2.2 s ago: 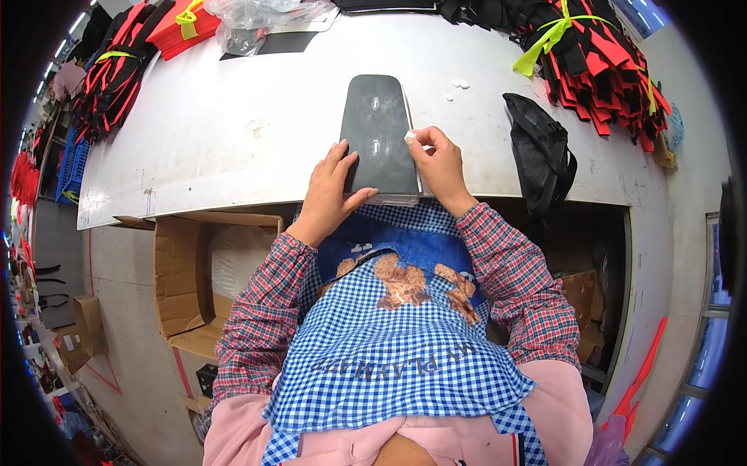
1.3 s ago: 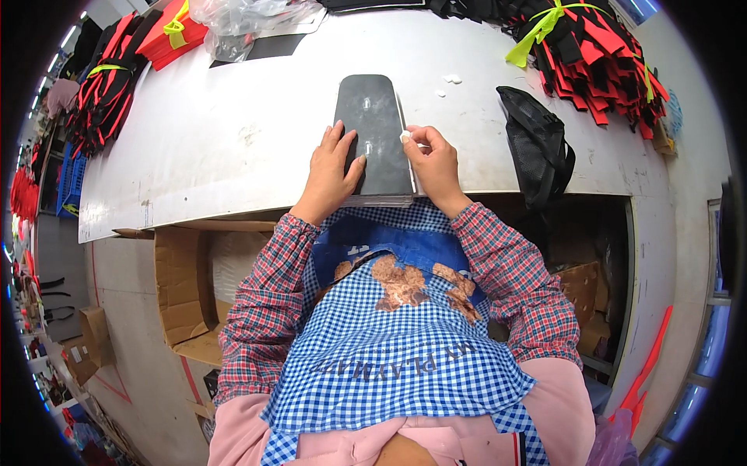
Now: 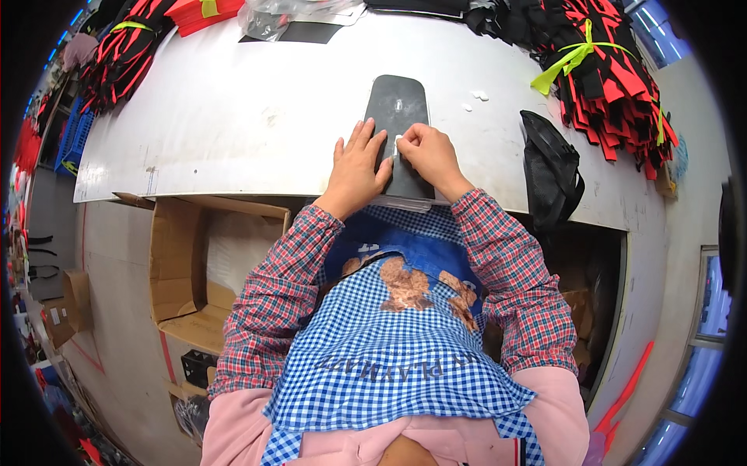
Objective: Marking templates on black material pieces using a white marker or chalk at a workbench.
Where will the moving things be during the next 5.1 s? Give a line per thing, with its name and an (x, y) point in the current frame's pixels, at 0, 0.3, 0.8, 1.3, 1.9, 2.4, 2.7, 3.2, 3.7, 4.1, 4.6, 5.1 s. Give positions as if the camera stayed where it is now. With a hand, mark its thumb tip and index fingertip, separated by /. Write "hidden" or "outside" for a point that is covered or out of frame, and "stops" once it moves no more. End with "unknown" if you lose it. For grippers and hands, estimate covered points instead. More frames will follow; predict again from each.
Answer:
dark gray slotted template: (399, 136) (399, 136) (399, 136) (399, 136) (399, 136) (399, 136) (399, 136) (399, 136) (399, 136) (399, 136) (401, 136) (450, 128)
small white chalk piece: (398, 140) (398, 146) (400, 140) (400, 145) (400, 148) (406, 103) (402, 99) (397, 99) (430, 120) (422, 116) (428, 126) (471, 130)
right hand: (401, 141)/(406, 146) (400, 146)/(407, 153) (402, 142)/(408, 146) (401, 145)/(407, 148) (402, 151)/(409, 151) (408, 101)/(412, 108) (403, 99)/(413, 107) (397, 97)/(406, 104) (432, 119)/(438, 125) (424, 114)/(429, 120) (432, 125)/(430, 131) (473, 132)/(465, 135)

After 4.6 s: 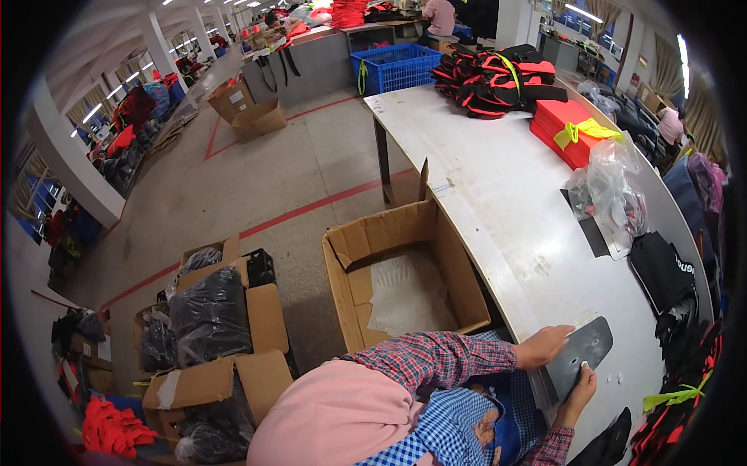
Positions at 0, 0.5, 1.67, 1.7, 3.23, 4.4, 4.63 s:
dark gray slotted template: (580, 356) (600, 377) (570, 357) (572, 358) (576, 366) (581, 355) (577, 354)
small white chalk piece: (584, 365) (598, 390) hidden hidden (577, 383) (580, 360) (578, 374)
thin translucent white sheet: hidden (574, 349) hidden hidden (413, 294) (457, 301) (457, 301)
left hand: (564, 347)/(573, 333) (545, 360)/(561, 343) (552, 342)/(553, 341) (555, 345)/(553, 344) (397, 291)/(407, 284) (539, 368)/(557, 349) (532, 368)/(550, 352)
right hand: (586, 367)/(581, 369) (598, 392)/(593, 390) (568, 381)/(561, 372) (569, 382)/(563, 373) (580, 385)/(574, 377) (579, 362)/(577, 367) (579, 374)/(576, 378)

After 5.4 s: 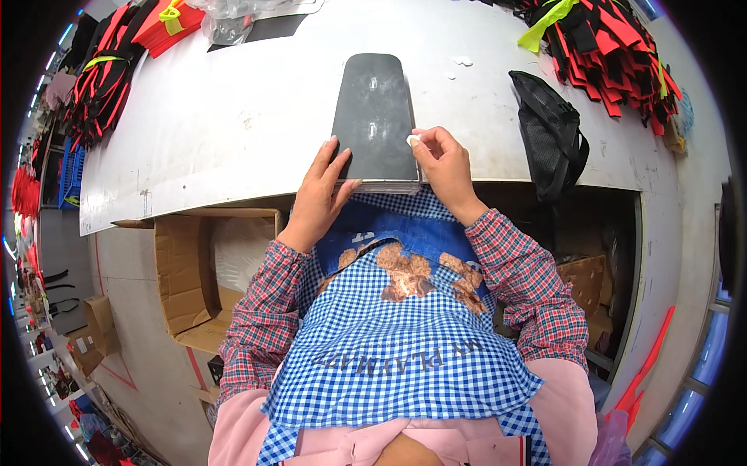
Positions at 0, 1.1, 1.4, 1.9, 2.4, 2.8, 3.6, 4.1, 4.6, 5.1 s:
small white chalk piece: (413, 140) (418, 142) (415, 136) (409, 124) (378, 127) (378, 124) (384, 83) (377, 81) (390, 77) (395, 90)
left hand: (356, 183)/(349, 151) (361, 140)/(352, 110) (361, 141)/(354, 114) stops
right hand: (413, 141)/(416, 141) (418, 144)/(422, 149) (414, 140)/(418, 145) (411, 126)/(414, 130) (378, 123)/(389, 130) (376, 122)/(390, 130) (383, 82)/(391, 90) (375, 82)/(388, 90) (390, 77)/(399, 81) (396, 90)/(403, 95)

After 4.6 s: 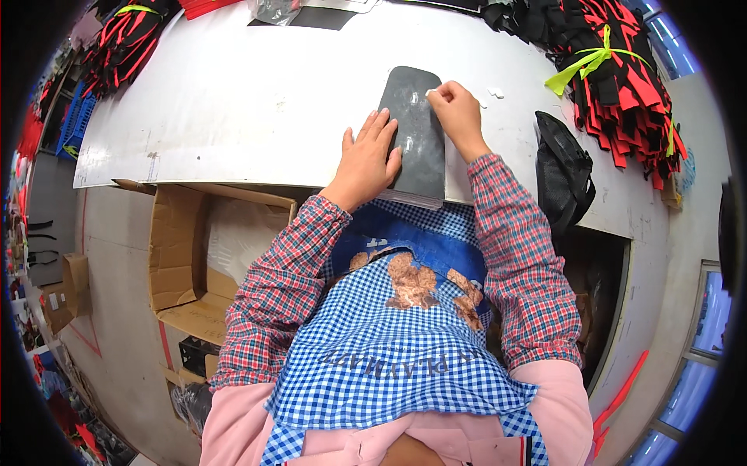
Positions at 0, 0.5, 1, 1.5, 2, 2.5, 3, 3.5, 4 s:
dark gray slotted template: (413, 132) (414, 126) (462, 119) (441, 155) (431, 159) (435, 150) (432, 151) (438, 153) (441, 156)
small white chalk piece: (430, 93) (436, 108) (481, 117) (468, 138) (452, 161) (455, 154) (452, 156) (457, 156) (460, 158)
thin translucent white sheet: hidden hidden (411, 139) (414, 134) (402, 129) (405, 122) (367, 121) (251, 239) (233, 245)
left hand: (396, 151)/(392, 123) (395, 151)/(392, 121) (384, 140)/(380, 123) (397, 149)/(397, 147) (392, 146)/(396, 143) (402, 166)/(397, 155) (321, 157)/(330, 146) (234, 255)/(234, 256) (279, 244)/(270, 231)
right hand: (431, 94)/(436, 99) (437, 108)/(441, 113) (482, 119)/(477, 121) (469, 163)/(459, 170) (457, 163)/(444, 162) (463, 156)/(450, 156) (459, 157)/(448, 160) (461, 157)/(446, 154) (465, 157)/(450, 155)

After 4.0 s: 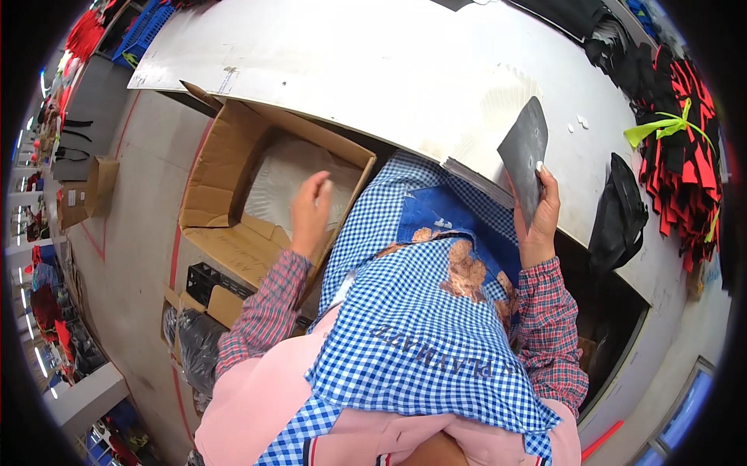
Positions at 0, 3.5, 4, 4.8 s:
dark gray slotted template: (525, 158) (508, 149) (503, 144) (518, 144)
small white chalk piece: (539, 167) (515, 156) (512, 155) (539, 152)
right hand: (545, 167)/(530, 161) (520, 159)/(512, 157) (516, 158)/(512, 156) (544, 154)/(539, 155)

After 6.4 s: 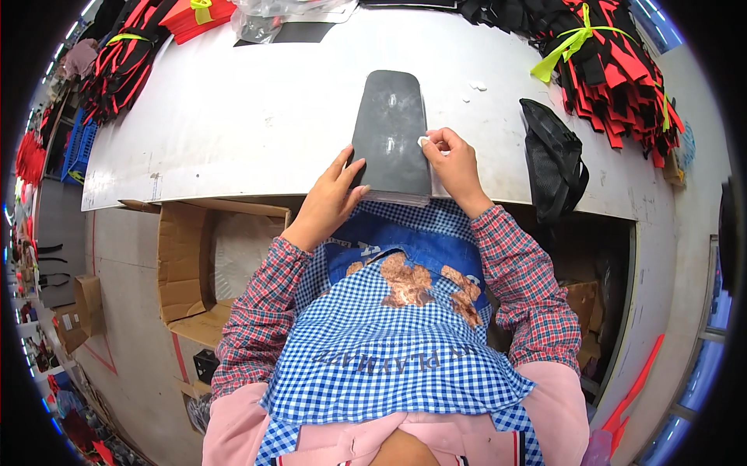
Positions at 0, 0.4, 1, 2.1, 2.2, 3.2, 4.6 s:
small white chalk piece: (423, 141) (423, 143) (425, 145) (392, 141) (391, 142) (398, 97) (390, 147)
left hand: (365, 191)/(362, 160) (373, 159)/(361, 126) (380, 162)/(369, 129) stops
right hand: (424, 142)/(428, 146) (424, 143)/(428, 147) (426, 146)/(430, 151) (392, 139)/(405, 145) (391, 137)/(404, 143) (398, 95)/(405, 103) (396, 140)/(406, 144)

